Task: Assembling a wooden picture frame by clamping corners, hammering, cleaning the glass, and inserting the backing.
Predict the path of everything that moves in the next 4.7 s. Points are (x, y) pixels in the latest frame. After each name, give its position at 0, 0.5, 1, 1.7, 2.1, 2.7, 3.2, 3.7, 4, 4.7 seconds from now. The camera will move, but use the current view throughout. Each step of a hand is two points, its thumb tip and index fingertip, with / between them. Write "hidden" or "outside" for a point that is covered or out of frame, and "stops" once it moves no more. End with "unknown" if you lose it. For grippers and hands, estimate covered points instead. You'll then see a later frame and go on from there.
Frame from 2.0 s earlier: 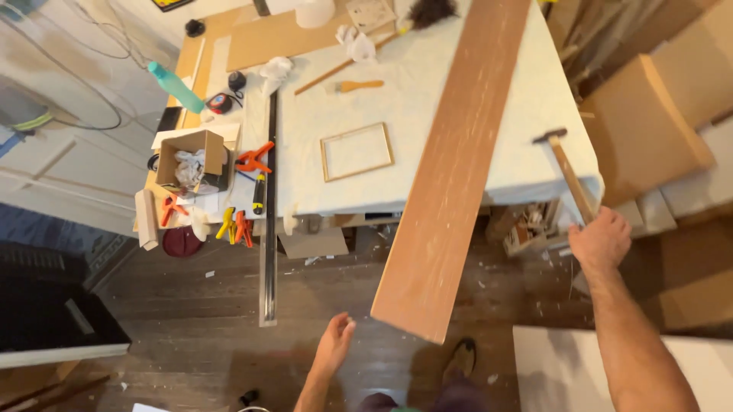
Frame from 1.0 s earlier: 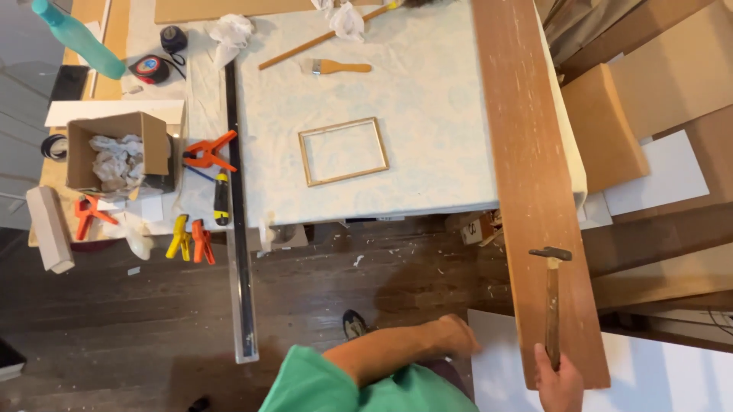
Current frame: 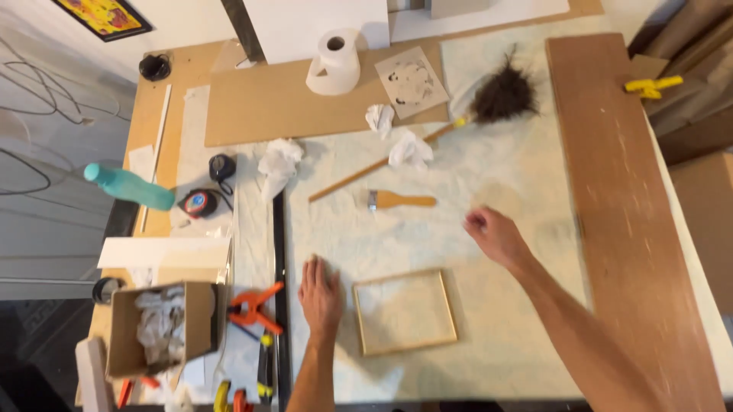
beige card with ink drawing: (411, 81) (410, 82) (440, 141) (405, 350) (410, 323) (404, 310) stops
left hand: (336, 276)/(321, 262) (332, 259)/(319, 248) (328, 271)/(317, 260) (346, 346)/(357, 335) (360, 326)/(353, 311) (358, 328)/(355, 313) (357, 326)/(355, 313) (359, 326)/(348, 310) (365, 348)/(354, 330) (364, 353)/(356, 335)
right hand: (470, 225)/(472, 222) (421, 97)/(451, 71) (451, 158)/(462, 171) (458, 367)/(444, 353) (453, 332)/(455, 318) (442, 319)/(446, 307) (444, 319)/(446, 310) (445, 322)/(447, 306) (449, 329)/(454, 314) (451, 337)/(454, 316)

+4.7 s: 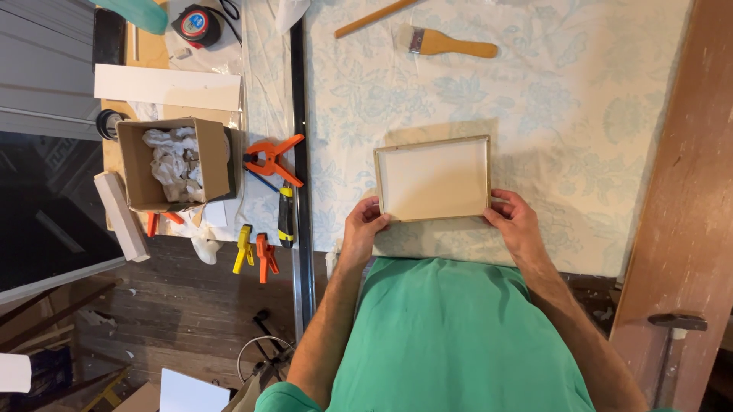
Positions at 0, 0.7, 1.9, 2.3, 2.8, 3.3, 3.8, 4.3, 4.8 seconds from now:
small wooden picture frame: (433, 179) (437, 181) (402, 175) (382, 171) (381, 171) (382, 171) (382, 170) (383, 170) (430, 175)
beige card with ink drawing: (433, 180) (437, 183) (543, 149) (538, 175) (534, 174) (533, 173) (533, 172) (532, 174) (573, 150)
left hand: (389, 217)/(381, 198) (387, 214)/(385, 201) (357, 206)/(353, 195) (333, 196)/(328, 186) (333, 198)/(328, 188) (334, 198)/(330, 188) (334, 197)/(330, 187) (333, 197)/(329, 187) (376, 209)/(374, 193)
right hand: (484, 210)/(491, 191) (486, 211)/(499, 191) (583, 157)/(583, 151) (574, 180)/(570, 180) (579, 179)/(572, 179) (572, 180)/(571, 180) (573, 180)/(572, 179) (566, 184)/(567, 181) (584, 179)/(596, 183)

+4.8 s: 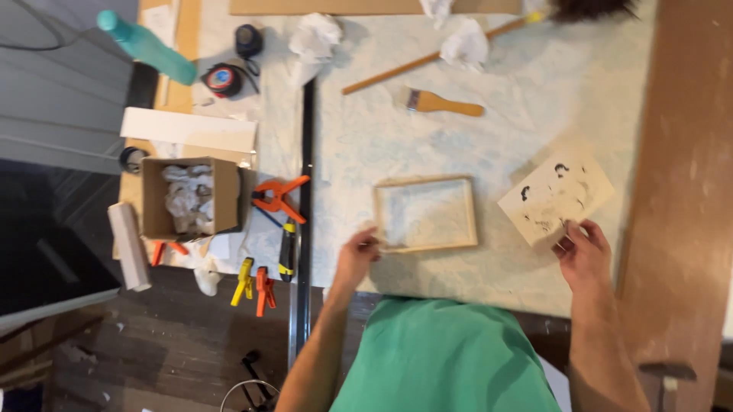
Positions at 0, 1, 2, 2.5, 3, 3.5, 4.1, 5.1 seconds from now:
small wooden picture frame: (426, 214) (447, 216) stops
beige card with ink drawing: (555, 195) (378, 79) outside stops
left hand: (375, 244)/(373, 229) (379, 197)/(373, 177) (369, 198)/(364, 178) (362, 200)/(357, 181) (361, 203)/(356, 183) (367, 204)/(362, 184) stops
right hand: (568, 222)/(580, 226) (397, 90)/(403, 83) unknown

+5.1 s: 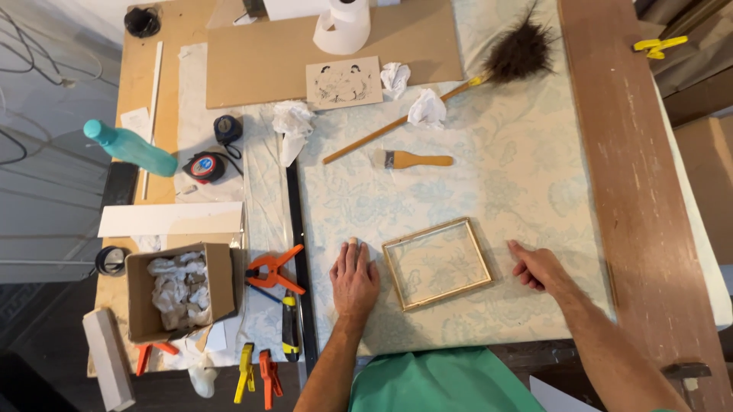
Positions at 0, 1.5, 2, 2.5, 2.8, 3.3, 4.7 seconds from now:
grey backing board: hidden hidden hidden hidden outside (571, 80) (455, 275)
left hand: (373, 264)/(365, 245) (396, 165)/(391, 159) (391, 167)/(386, 163) (391, 169)/(385, 165) (394, 166)/(388, 162) (393, 170)/(389, 164) (405, 293)/(397, 276)

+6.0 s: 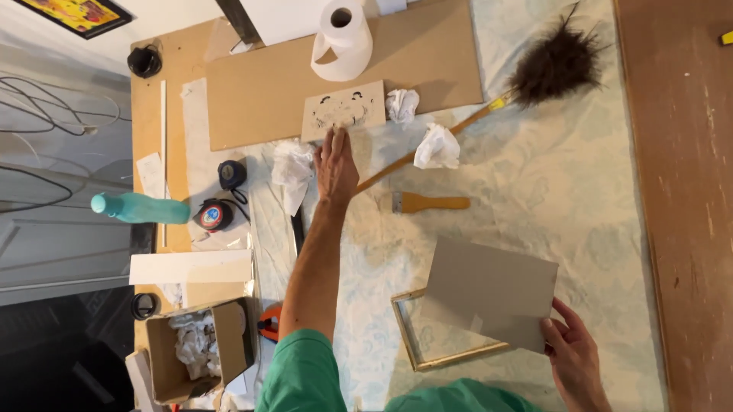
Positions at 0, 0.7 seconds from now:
beige card with ink drawing: (344, 110) (406, 265)
left hand: (338, 161)/(345, 131) (413, 320)/(400, 304)
right hand: (547, 320)/(549, 301) (520, 352)/(526, 337)

